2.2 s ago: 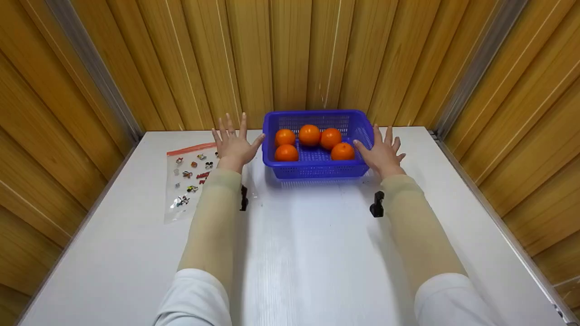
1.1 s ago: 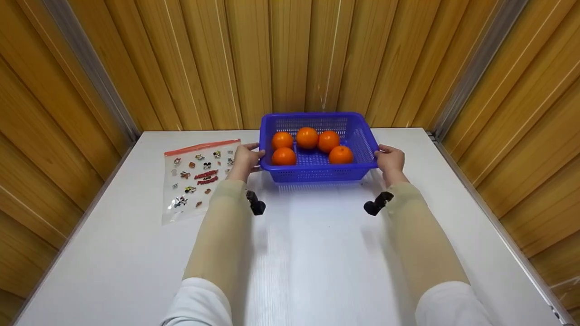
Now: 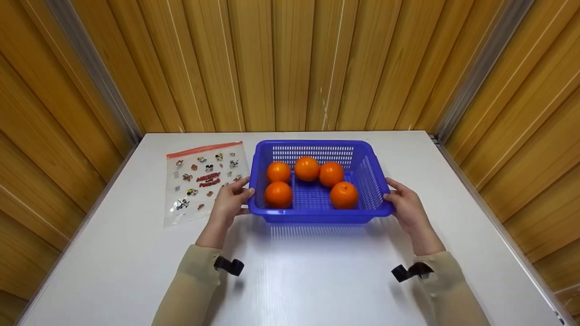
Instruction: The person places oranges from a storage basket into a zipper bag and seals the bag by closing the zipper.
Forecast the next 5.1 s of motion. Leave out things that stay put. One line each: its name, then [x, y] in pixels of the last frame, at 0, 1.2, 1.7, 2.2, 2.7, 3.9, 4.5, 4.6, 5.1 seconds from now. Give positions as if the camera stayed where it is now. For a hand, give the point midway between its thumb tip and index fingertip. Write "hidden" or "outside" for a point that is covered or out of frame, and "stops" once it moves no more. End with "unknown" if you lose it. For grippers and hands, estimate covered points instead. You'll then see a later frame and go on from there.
clear printed zipper bag: [200, 180] [205, 175] [200, 179] [191, 192] [184, 199] [185, 197] [191, 191] [194, 190] [213, 187]
left hand: [257, 186] [216, 161] [212, 177] [211, 184] [207, 202] [227, 195] [225, 176] [229, 174] [244, 172]
right hand: [390, 189] [391, 190] [390, 189] [390, 190] [390, 190] [390, 190] [381, 167] [363, 163] [281, 166]

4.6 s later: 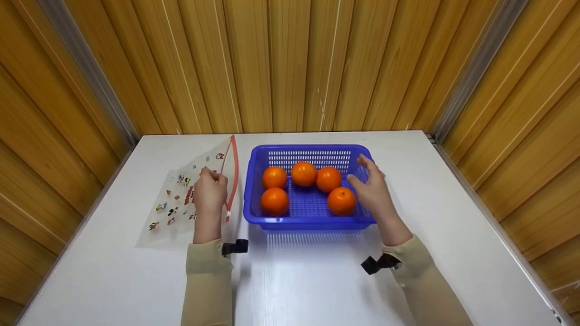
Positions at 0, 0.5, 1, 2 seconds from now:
clear printed zipper bag: [188, 197] [206, 195] [217, 195] [232, 195]
left hand: [224, 180] [239, 179] [251, 180] [228, 174]
right hand: [360, 168] [277, 172] [258, 179] [281, 175]

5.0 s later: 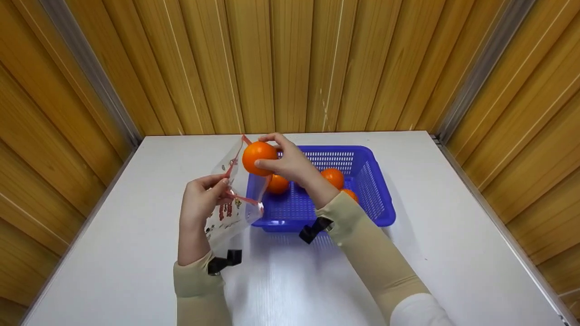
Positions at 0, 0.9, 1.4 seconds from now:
orange: [259, 158] [244, 185] [234, 182]
left hand: [233, 180] [232, 181] [219, 172]
right hand: [262, 155] [274, 173] [273, 173]

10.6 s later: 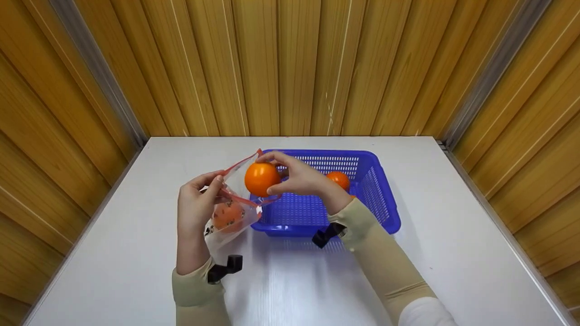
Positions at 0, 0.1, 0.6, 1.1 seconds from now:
orange: [227, 216] [227, 216] [224, 219] [218, 226]
orange: [262, 179] [259, 183] [236, 199] [235, 201]
right hand: [267, 180] [264, 184] [264, 181] [298, 178]

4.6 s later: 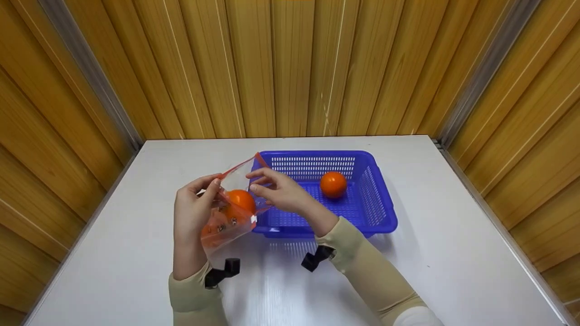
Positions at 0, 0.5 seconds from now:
right hand: [253, 186] [274, 172]

